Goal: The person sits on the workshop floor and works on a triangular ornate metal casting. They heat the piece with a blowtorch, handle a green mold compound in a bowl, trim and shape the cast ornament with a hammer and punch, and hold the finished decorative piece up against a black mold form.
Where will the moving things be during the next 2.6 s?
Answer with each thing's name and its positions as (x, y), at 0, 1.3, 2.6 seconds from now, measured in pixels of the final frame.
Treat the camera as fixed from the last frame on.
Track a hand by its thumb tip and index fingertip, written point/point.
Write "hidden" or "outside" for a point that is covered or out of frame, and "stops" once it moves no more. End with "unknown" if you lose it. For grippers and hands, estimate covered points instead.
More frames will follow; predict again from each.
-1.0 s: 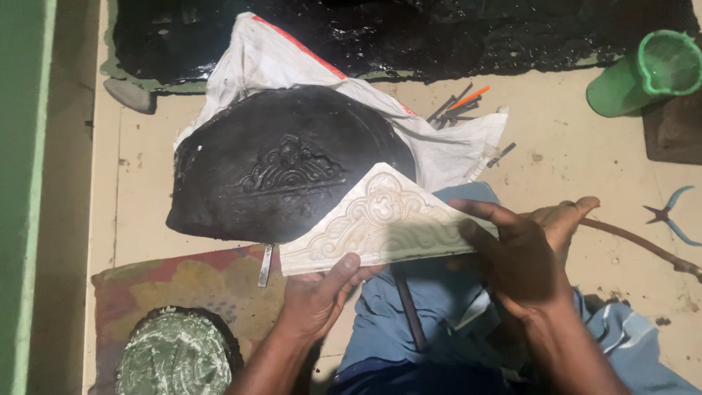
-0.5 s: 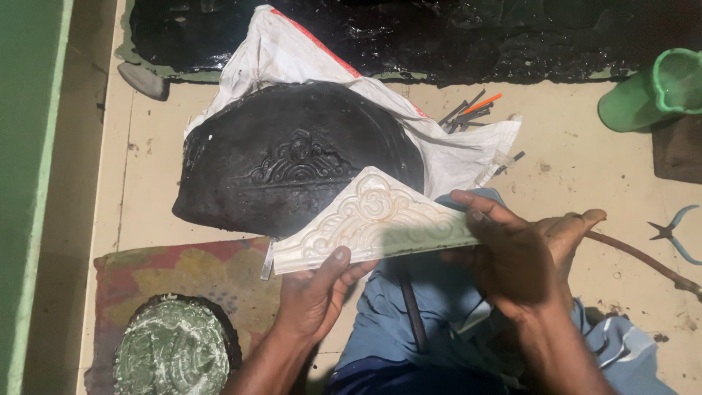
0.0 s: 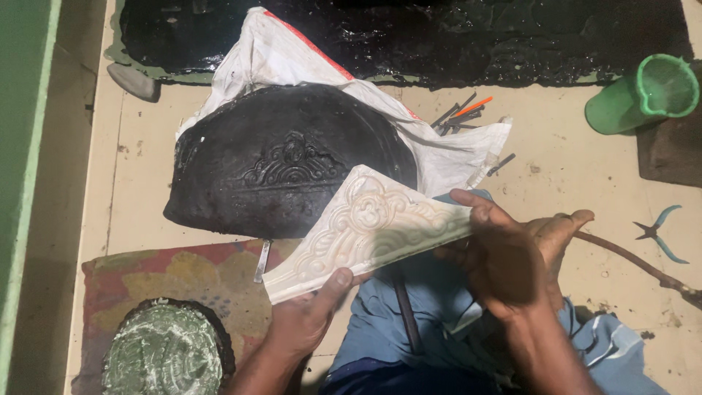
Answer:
white triangular ornate mold: (369, 235) (332, 220) (354, 229)
left hand: (345, 272)/(346, 237) (326, 257)/(322, 220) (344, 269)/(346, 238)
right hand: (481, 208)/(452, 200) (445, 201)/(415, 193) (456, 215)/(438, 203)

